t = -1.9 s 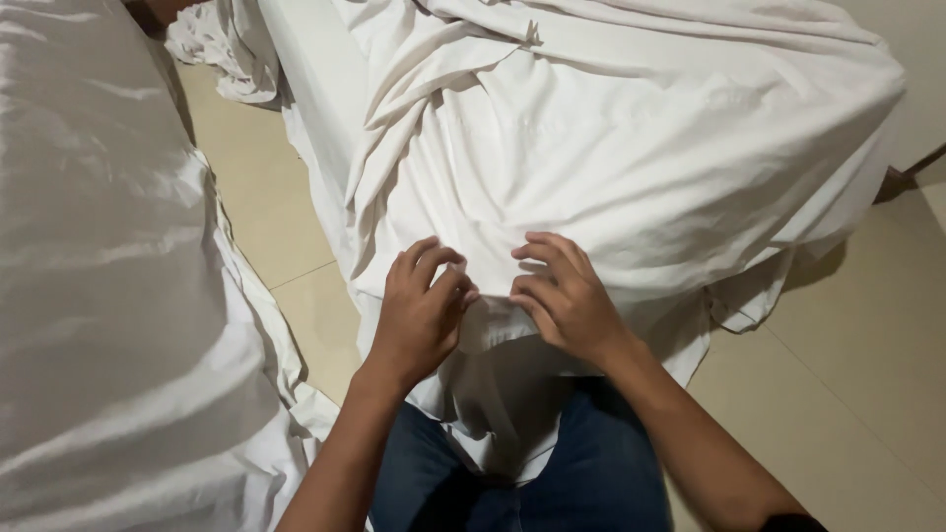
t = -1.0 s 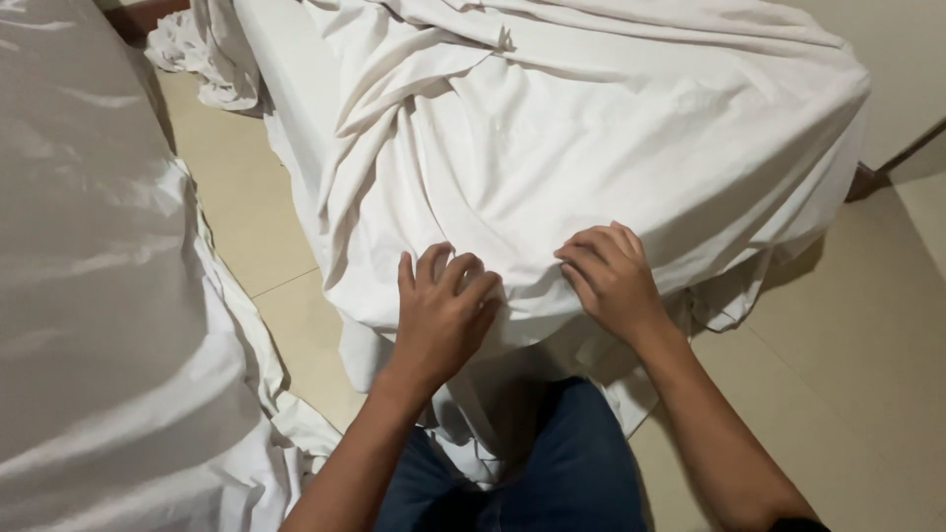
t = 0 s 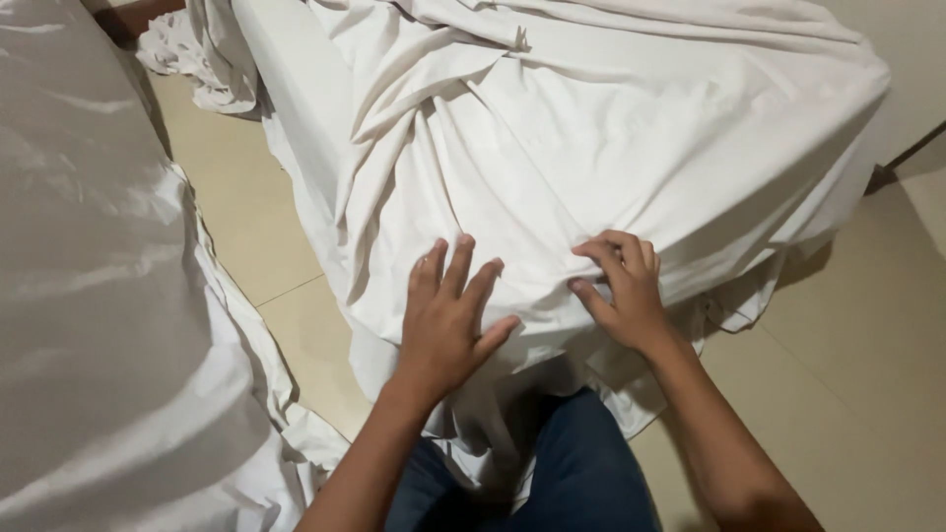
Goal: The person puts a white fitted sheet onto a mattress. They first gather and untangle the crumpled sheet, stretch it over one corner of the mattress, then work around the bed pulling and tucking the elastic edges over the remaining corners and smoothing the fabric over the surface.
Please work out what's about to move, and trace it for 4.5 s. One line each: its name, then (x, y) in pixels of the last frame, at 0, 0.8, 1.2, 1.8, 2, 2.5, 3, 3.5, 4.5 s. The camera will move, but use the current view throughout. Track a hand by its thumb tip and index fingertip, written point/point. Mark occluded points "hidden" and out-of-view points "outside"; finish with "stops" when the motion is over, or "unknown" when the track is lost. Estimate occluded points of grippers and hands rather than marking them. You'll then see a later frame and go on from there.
white crumpled bed sheet: (532, 148) (523, 135) (523, 135) (499, 129) (498, 129) (499, 133) (495, 129) (479, 125) (495, 119)
left hand: (512, 320)/(495, 261) (473, 191)/(463, 162) (465, 66)/(453, 22) (464, 52)/(462, 7) (462, 57)/(460, 14) (458, 57)/(459, 18) (454, 59)/(456, 20) (451, 59)/(454, 26) (444, 57)/(451, 24)
right hand: (570, 284)/(576, 252) (551, 162)/(558, 149) (499, 57)/(525, 21) (481, 83)/(526, 52) (482, 87)/(518, 55) (479, 83)/(512, 44) (480, 85)/(514, 52) stops

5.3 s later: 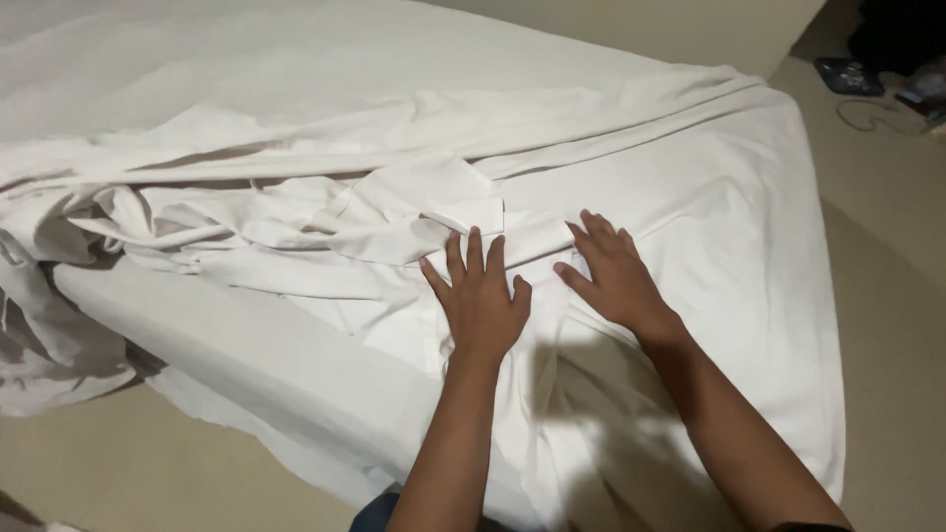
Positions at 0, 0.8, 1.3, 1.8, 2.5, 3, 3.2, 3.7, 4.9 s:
white crumpled bed sheet: (495, 229) (506, 242) (500, 259) (494, 272) (477, 251) (438, 266) (420, 269) (413, 276) (410, 296)
left hand: (519, 280)/(497, 239) (524, 363)/(546, 334) (494, 388)/(501, 361) (442, 426)/(442, 417) (403, 317)/(411, 297) (359, 351)/(355, 340) (339, 370)/(330, 357) (324, 400)/(319, 372) (411, 470)/(398, 416)
right hand: (559, 267)/(571, 225) (566, 342)/(571, 320) (506, 426)/(524, 385) (488, 447)/(481, 436) (455, 346)/(463, 322) (435, 362)/(436, 352) (393, 384)/(411, 327) (379, 408)/(378, 384) (480, 428)/(476, 393)

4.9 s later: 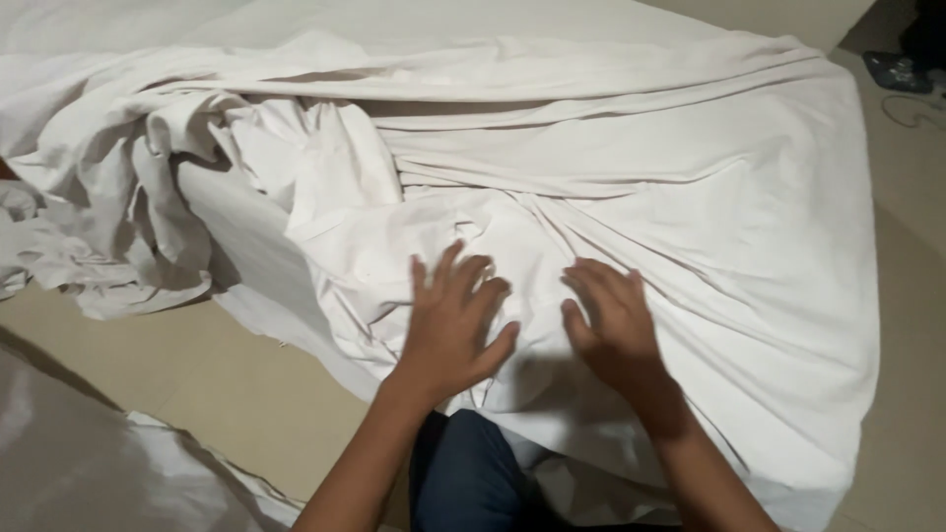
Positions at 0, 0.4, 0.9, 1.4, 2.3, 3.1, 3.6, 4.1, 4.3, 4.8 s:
white crumpled bed sheet: (488, 214) (520, 209) (522, 194) stops
left hand: (515, 329)/(504, 286) (562, 305)/(555, 248) (563, 295)/(561, 232) (555, 303)/(559, 235) (575, 327)/(561, 246) (574, 335)/(560, 253) (578, 317)/(567, 234) (573, 324)/(564, 240) (569, 322)/(562, 242) (541, 312)/(547, 233)
right hand: (568, 308)/(567, 278) (586, 327)/(639, 264) (587, 319)/(633, 255) (585, 319)/(631, 252) (593, 343)/(646, 290) (589, 349)/(640, 294) (590, 335)/(648, 279) (595, 339)/(635, 282) (601, 337)/(642, 283) (576, 319)/(631, 269)

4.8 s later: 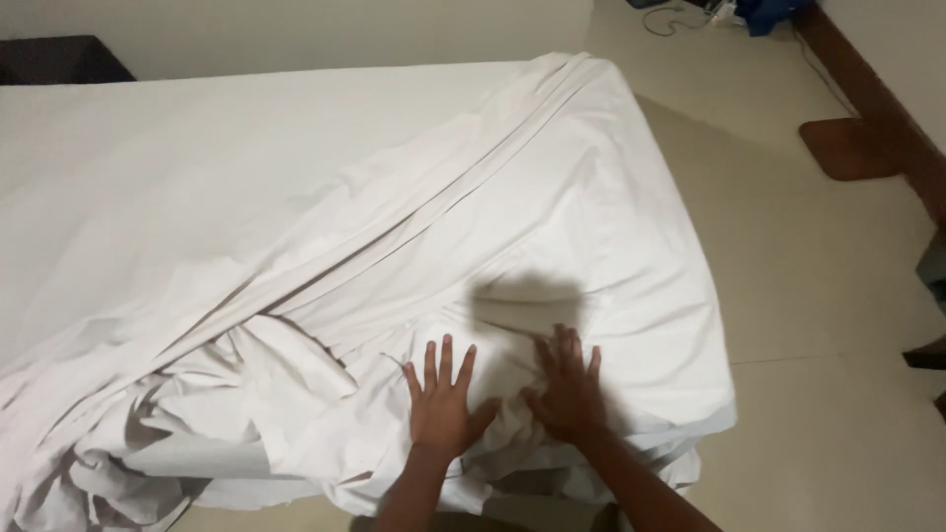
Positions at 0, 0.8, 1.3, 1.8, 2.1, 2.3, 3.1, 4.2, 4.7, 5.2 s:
left hand: (496, 407)/(467, 345) (495, 406)/(469, 345) (494, 406)/(468, 348) (496, 404)/(470, 345) (494, 404)/(468, 344) (493, 405)/(468, 347) (490, 416)/(477, 378) (508, 429)/(508, 391) (502, 419)/(499, 407) (500, 447)/(497, 434)
right hand: (521, 393)/(539, 335) (517, 391)/(535, 335) (517, 395)/(534, 340) (517, 394)/(536, 339) (517, 393)/(536, 337) (516, 395)/(536, 339) (526, 406)/(529, 377) (553, 409)/(552, 382) (554, 411)/(552, 405) (555, 439)/(553, 436)

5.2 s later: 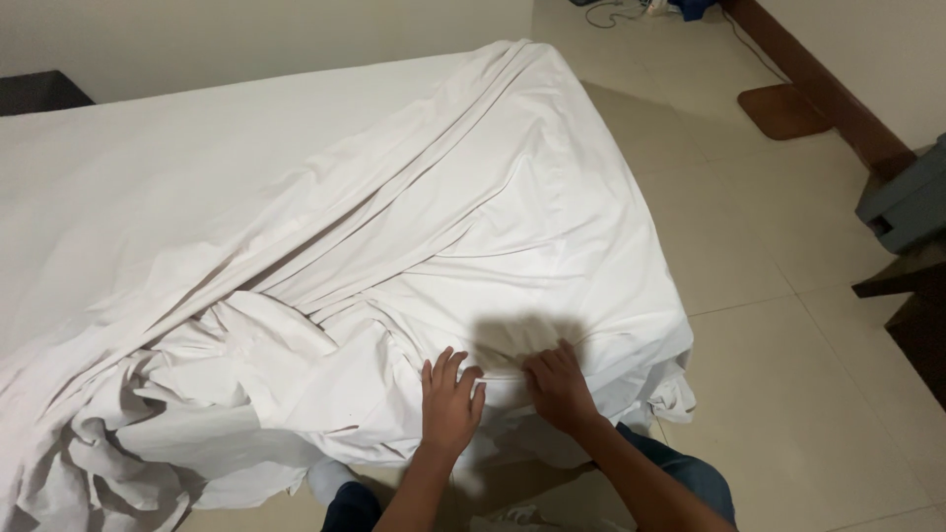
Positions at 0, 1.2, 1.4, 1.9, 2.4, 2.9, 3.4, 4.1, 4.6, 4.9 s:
white crumpled bed sheet: (406, 273) (416, 272) (414, 269) (413, 273) (393, 276) (382, 279) (369, 283) (365, 288) (386, 273) (388, 272)
left hand: (479, 384)/(476, 372) (487, 377)/(485, 355) (488, 372)/(486, 361) (473, 388)/(478, 378) (439, 378)/(443, 357) (435, 395)/(434, 381) (399, 378)/(401, 370) (403, 389)/(399, 378) (441, 353)/(440, 337) (437, 357)/(441, 350)
right hand: (530, 373)/(528, 369) (524, 384)/(523, 365) (529, 368)/(528, 363) (522, 387)/(523, 382) (478, 377)/(480, 365) (476, 388)/(477, 382) (440, 381)/(440, 370) (451, 372)/(443, 367) (494, 344)/(485, 333) (499, 343)/(496, 343)

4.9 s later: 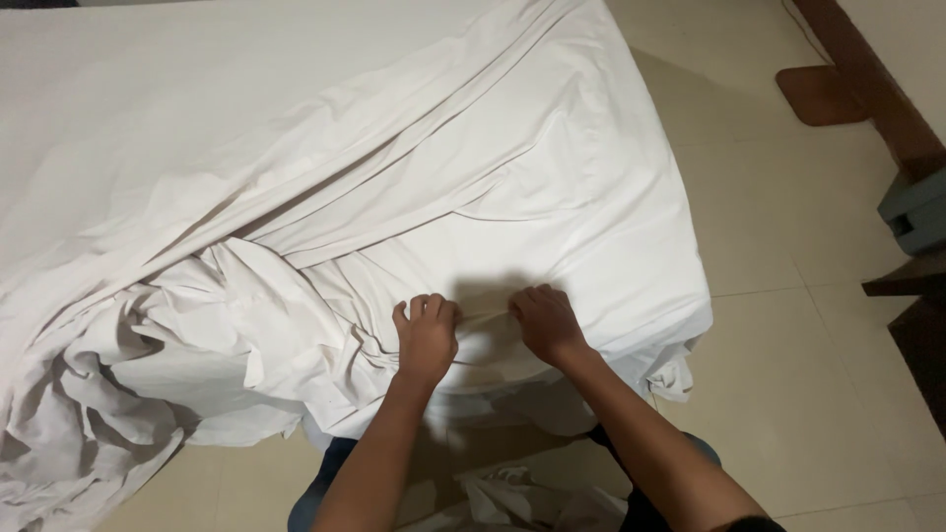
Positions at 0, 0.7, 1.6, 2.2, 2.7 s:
white crumpled bed sheet: (406, 226) (407, 234) (424, 235) (436, 234) (450, 243)
left hand: (451, 320)/(456, 313) (466, 346)/(468, 332) (514, 346)/(514, 325) (531, 348)/(531, 336) (585, 334)/(586, 319)
right hand: (517, 311)/(514, 311) (520, 346)/(515, 337) (581, 325)/(576, 320) (607, 338)/(600, 333) (648, 323)/(646, 323)

